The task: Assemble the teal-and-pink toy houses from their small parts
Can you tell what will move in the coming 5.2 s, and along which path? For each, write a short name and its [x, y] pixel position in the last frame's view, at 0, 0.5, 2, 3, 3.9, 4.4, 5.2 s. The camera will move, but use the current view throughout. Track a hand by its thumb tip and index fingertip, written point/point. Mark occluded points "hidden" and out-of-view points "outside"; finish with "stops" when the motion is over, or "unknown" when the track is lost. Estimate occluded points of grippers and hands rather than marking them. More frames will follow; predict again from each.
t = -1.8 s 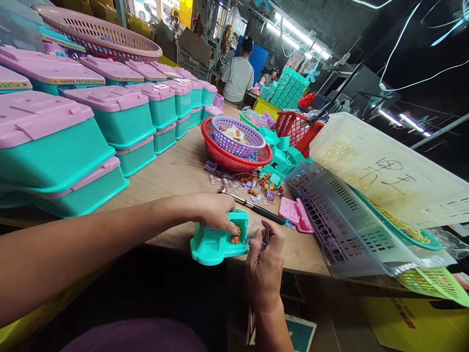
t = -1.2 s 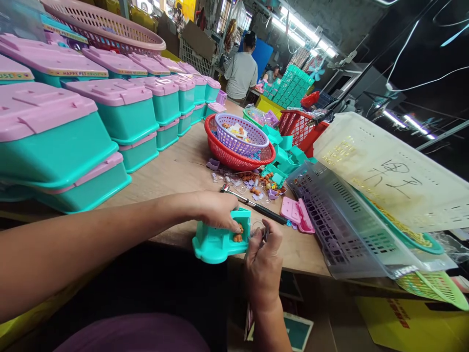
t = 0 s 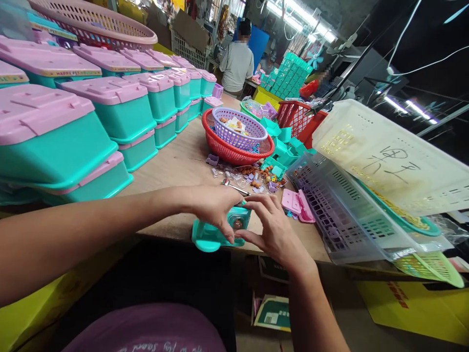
teal toy house body: [220, 228] [220, 197] [228, 197] stops
clear plastic window piece: [238, 223] hidden [240, 192] [241, 192] [241, 192] [238, 190] [241, 190]
small orange pet figure: [237, 225] hidden [239, 192] hidden hidden [236, 191] [240, 191]
left hand: [231, 238]/[242, 213] [217, 218]/[214, 214] [226, 214]/[211, 210] [228, 216]/[220, 214] [227, 215]/[217, 213] [229, 213]/[211, 213] [239, 194]/[217, 207]
right hand: [235, 230]/[239, 206] [225, 215]/[229, 210] [232, 207]/[229, 207] [233, 207]/[231, 212] [233, 206]/[229, 210] [270, 189]/[269, 189] [253, 218]/[254, 219]

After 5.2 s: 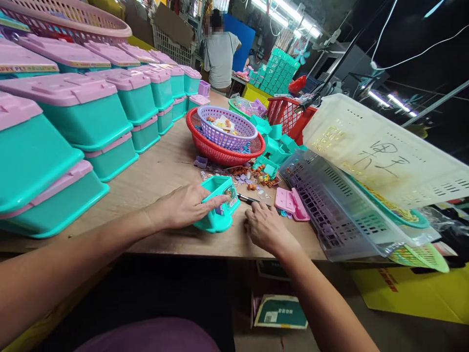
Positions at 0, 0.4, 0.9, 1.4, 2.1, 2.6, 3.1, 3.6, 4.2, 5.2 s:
teal toy house body: [218, 202] [215, 201] [214, 201] [211, 200] [212, 206] [212, 201] [207, 198] [208, 202] [212, 203] [208, 207]
clear plastic window piece: [231, 196] [227, 192] [227, 193] [222, 192] [226, 204] [227, 203] [225, 199] hidden hidden hidden
small orange pet figure: [229, 197] [225, 193] [226, 193] [221, 193] [224, 206] [225, 205] hidden hidden hidden hidden
small flat purple tab: [218, 210] [214, 206] [215, 206] [212, 209] [211, 227] hidden hidden hidden hidden hidden
purple box-shaped cover piece: hidden [246, 217] [248, 209] [223, 220] [219, 237] [217, 229] [225, 224] [228, 229] [228, 231] [204, 229]
left hand: [228, 200]/[206, 216] [222, 194]/[203, 212] [221, 192]/[208, 211] [216, 197]/[196, 219] [212, 209]/[205, 226] [216, 211]/[205, 227] [215, 215]/[205, 230] [216, 223]/[210, 235] [220, 226]/[212, 236] [204, 242]/[194, 224]
right hand: [246, 222]/[247, 223] [251, 211]/[253, 207] [246, 214]/[248, 205] [223, 229]/[223, 209] [222, 244]/[215, 226] [218, 236]/[221, 218] [223, 233]/[225, 218] [226, 236]/[227, 221] [225, 238]/[227, 225] [204, 236]/[205, 216]

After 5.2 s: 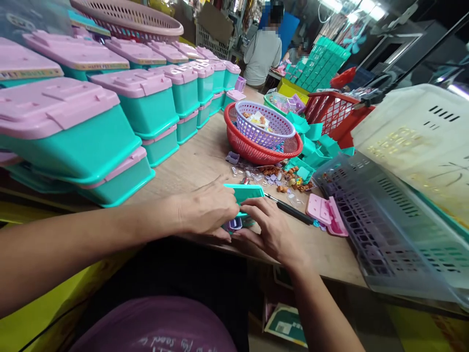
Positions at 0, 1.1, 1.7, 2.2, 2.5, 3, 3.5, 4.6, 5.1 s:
purple box-shaped cover piece: [234, 224] [233, 218] stops
left hand: [234, 236]/[225, 217] [226, 226]/[228, 214] [230, 225]/[229, 209] [228, 222]/[227, 209] [229, 222]/[228, 209] [232, 213]/[225, 210] [234, 216]/[226, 206] [234, 216]/[224, 210] [242, 204]/[230, 212]
right hand: [236, 231]/[238, 211] [235, 228]/[237, 211] [231, 224]/[232, 215] [239, 224]/[244, 203] [237, 221]/[242, 198] [236, 222]/[239, 203] [236, 223]/[239, 203] [235, 224]/[241, 202] [229, 224]/[242, 212]

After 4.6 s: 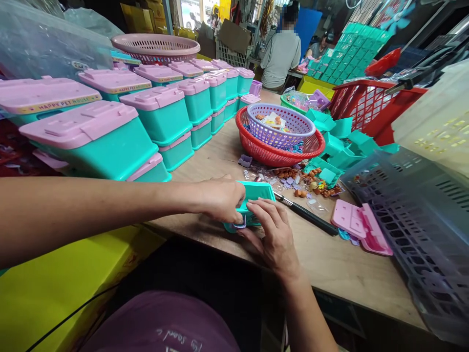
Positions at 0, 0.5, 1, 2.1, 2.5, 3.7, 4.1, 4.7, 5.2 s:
teal toy house body: [251, 202] [249, 201] [247, 199] [242, 188] [243, 190] [244, 195] [242, 194] [239, 195] [233, 191]
clear plastic window piece: hidden hidden [259, 210] hidden hidden [260, 195] [257, 197] [256, 205] [250, 197]
small orange pet figure: hidden hidden hidden hidden hidden [258, 196] [255, 198] [251, 198] [248, 198]
small flat purple tab: hidden hidden hidden hidden hidden [243, 205] [240, 210] [237, 218] hidden
purple box-shaped cover piece: [239, 222] [242, 221] [248, 226] [274, 215] [275, 216] [257, 219] [243, 223] [239, 227] [236, 218]
left hand: [241, 220]/[232, 214] [248, 208]/[237, 216] [248, 204]/[234, 212] [246, 196]/[231, 204] [248, 200]/[232, 207] [251, 186]/[228, 206] [244, 193]/[226, 212] [241, 203]/[234, 221] [233, 201]/[227, 219]
right hand: [242, 229]/[247, 206] [235, 228]/[249, 217] [246, 232]/[250, 228] [241, 208]/[238, 211] [240, 213]/[238, 214] [248, 223]/[260, 215] [240, 229]/[247, 217] [242, 234]/[242, 221] [236, 224]/[240, 213]

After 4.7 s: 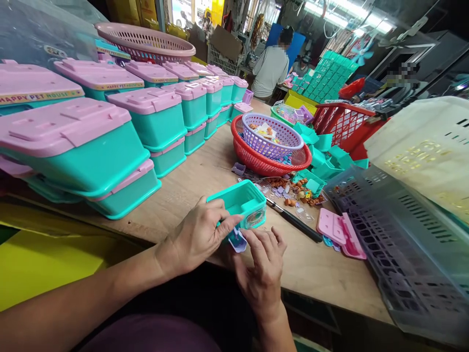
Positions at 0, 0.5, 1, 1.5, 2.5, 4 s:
teal toy house body: [237, 207] [232, 203] [229, 201] [234, 205] [237, 209] [243, 214]
clear plastic window piece: [255, 218] [249, 209] [247, 206] [252, 215] hidden hidden
purple box-shaped cover piece: [237, 241] [234, 231] [230, 227] [241, 235] [245, 237] [247, 242]
left hand: [241, 216]/[231, 234] [233, 214]/[225, 232] [229, 213]/[222, 233] [239, 229]/[230, 236] [238, 232]/[231, 236] [244, 236]/[237, 235]
right hand: [240, 247]/[240, 234] [234, 237]/[239, 225] [231, 234]/[237, 222] [238, 240]/[245, 231] [237, 247]/[246, 235] [237, 248]/[247, 239]

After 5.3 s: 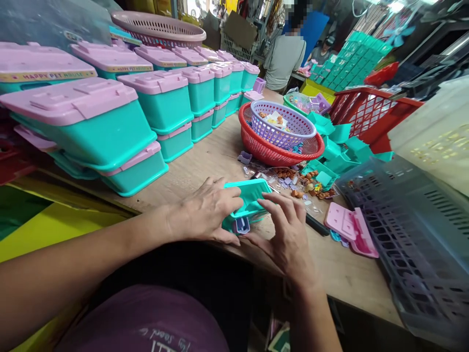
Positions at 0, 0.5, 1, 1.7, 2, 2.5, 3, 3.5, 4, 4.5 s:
teal toy house body: [245, 203] [244, 199] [244, 199] [247, 200] [248, 200] [257, 197] [257, 203] [257, 205] [259, 209] [253, 208]
clear plastic window piece: hidden hidden hidden [258, 208] [256, 192] hidden hidden hidden hidden hidden
small orange pet figure: hidden hidden hidden [258, 208] [252, 193] hidden hidden hidden hidden hidden
purple box-shaped cover piece: [241, 225] [237, 218] [238, 217] [234, 216] [233, 209] [264, 223] [267, 232] [266, 233] [264, 240] [250, 238]
left hand: [237, 240]/[234, 214] [238, 226]/[231, 217] [238, 226]/[229, 215] [238, 217]/[233, 214] [232, 199]/[237, 211] [254, 221]/[253, 229] [258, 232]/[253, 234] [260, 230]/[250, 234] [258, 235]/[250, 238] [248, 234]/[245, 232]
right hand: [244, 230]/[257, 206] [239, 224]/[245, 211] [240, 223]/[244, 214] [232, 236]/[260, 221] [228, 224]/[254, 210] [259, 232]/[267, 217] [264, 239]/[269, 222] [261, 241]/[267, 226] [258, 243]/[266, 230] [246, 244]/[256, 234]

